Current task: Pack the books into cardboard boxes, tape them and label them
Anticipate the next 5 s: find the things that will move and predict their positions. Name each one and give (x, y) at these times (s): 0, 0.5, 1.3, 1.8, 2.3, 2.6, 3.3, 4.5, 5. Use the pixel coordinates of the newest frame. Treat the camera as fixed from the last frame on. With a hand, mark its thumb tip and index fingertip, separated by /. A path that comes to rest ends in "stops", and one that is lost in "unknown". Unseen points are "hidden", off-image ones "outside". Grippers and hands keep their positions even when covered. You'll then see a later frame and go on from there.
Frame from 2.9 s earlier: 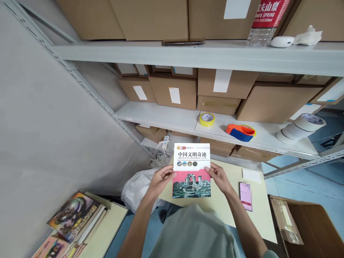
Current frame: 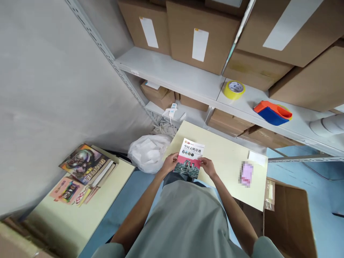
pink and white book: (189, 158) (186, 141) stops
translucent white wrapping sheet: hidden hidden (137, 144) (140, 143) (152, 143) (168, 151) (194, 154) (206, 148) (204, 153)
left hand: (180, 160)/(183, 153) (164, 150)/(167, 142) (129, 140)/(132, 143) (137, 135)/(140, 138) (157, 143)/(158, 142) (171, 150)/(171, 149) (196, 152)/(192, 150) (198, 154)/(195, 144) (203, 169)/(202, 164)
right hand: (199, 161)/(198, 159) (187, 151)/(189, 150) (150, 147)/(152, 145) (144, 140)/(148, 142) (161, 142)/(164, 145) (173, 148)/(176, 151) (206, 152)/(206, 156) (220, 150)/(218, 155) (215, 147)/(219, 150)

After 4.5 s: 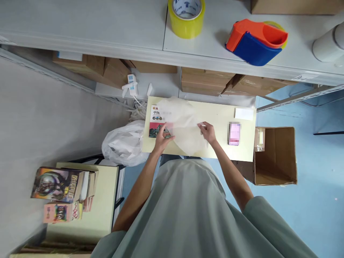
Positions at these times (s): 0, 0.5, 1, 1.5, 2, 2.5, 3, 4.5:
pink and white book: (160, 121) (160, 121) (160, 121) (160, 121) (160, 121) (160, 128) (160, 128) (195, 134)
translucent white wrapping sheet: (182, 125) (184, 129) (186, 127) (187, 133) (186, 132) (185, 132) (187, 133) (177, 133)
left hand: (175, 136)/(169, 124) (185, 149)/(184, 143) (179, 130)/(178, 118) (179, 140)/(172, 128) (176, 135)/(171, 124) (159, 133)/(151, 127) (154, 134)/(149, 135) (172, 137)/(167, 133)
right hand: (198, 123)/(199, 128) (195, 118)/(201, 120) (186, 124)/(190, 116) (198, 137)/(204, 126) (182, 137)/(187, 127) (182, 141)/(187, 128) (166, 148)/(168, 135) (203, 139)/(204, 142)

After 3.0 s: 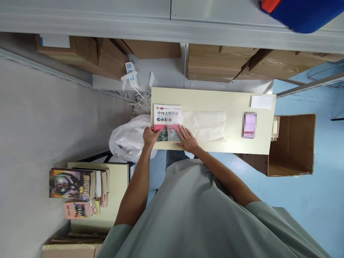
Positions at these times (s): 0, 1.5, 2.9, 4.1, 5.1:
pink and white book: (167, 123) (208, 127) (207, 125) (209, 125) (175, 121)
translucent white wrapping sheet: (197, 127) (186, 127) (211, 124) (210, 125) (175, 119)
left hand: (161, 130)/(156, 130) (181, 131)/(175, 128) (213, 134)/(213, 134) (207, 133)/(207, 126) (165, 122)/(164, 116)
right hand: (175, 144)/(176, 129) (215, 132)/(215, 135) (219, 133)/(216, 135) (216, 127)/(220, 124) (187, 119)/(187, 119)

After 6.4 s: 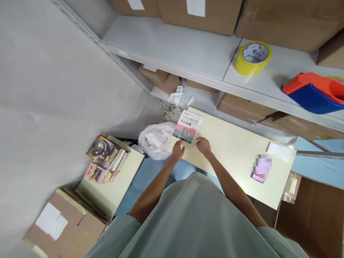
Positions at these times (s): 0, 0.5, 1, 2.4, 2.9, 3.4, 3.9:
brown cardboard box with white labels: (63, 226) (63, 226) (73, 236) outside outside outside (28, 230)
left hand: (183, 147)/(185, 141) (130, 189)/(132, 184) (98, 244)/(87, 239) outside unknown
right hand: (198, 143)/(195, 140) (167, 174)/(164, 173) (103, 229)/(105, 225) (60, 227)/(76, 213) (93, 219)/(112, 203) (76, 227)/(95, 210) (94, 234)/(111, 203)

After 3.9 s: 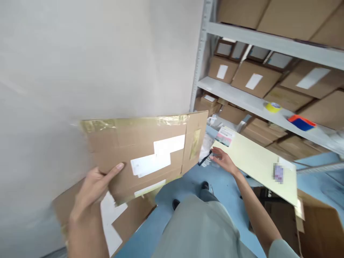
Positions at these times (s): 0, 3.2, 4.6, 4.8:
brown cardboard box with white labels: (150, 153) (272, 141) stops
left hand: (126, 164)/(123, 164) (256, 130)/(248, 129) (255, 135)/(248, 131) (255, 136)/(250, 126)

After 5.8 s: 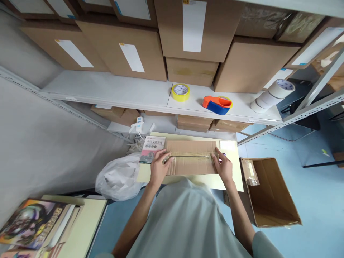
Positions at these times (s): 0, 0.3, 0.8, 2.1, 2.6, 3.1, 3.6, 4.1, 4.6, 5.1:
brown cardboard box with white labels: (191, 158) (192, 157) (193, 158) (196, 156) (187, 151) (187, 151) (187, 151) (188, 156) stops
orange and blue tape dispenser: (218, 105) (218, 105) (218, 105) (208, 110) (192, 146) (189, 159) (182, 169) (178, 148) (172, 149) (174, 153)
left hand: (172, 156)/(172, 154) (171, 157)/(172, 154) (174, 157)/(174, 154) (170, 148)/(174, 143) (166, 160)/(165, 147) (168, 164)/(170, 165) (163, 166)/(168, 167) (156, 154)/(164, 156) (166, 154)/(171, 155) (164, 159)/(165, 153)
right hand: (213, 155)/(215, 149) (214, 154)/(216, 149) (216, 152)/(218, 148) (205, 116)/(214, 107) (192, 156)/(197, 142) (190, 171)/(191, 154) (181, 173)/(194, 168) (169, 150)/(186, 151) (165, 153)/(179, 151) (167, 156)/(181, 154)

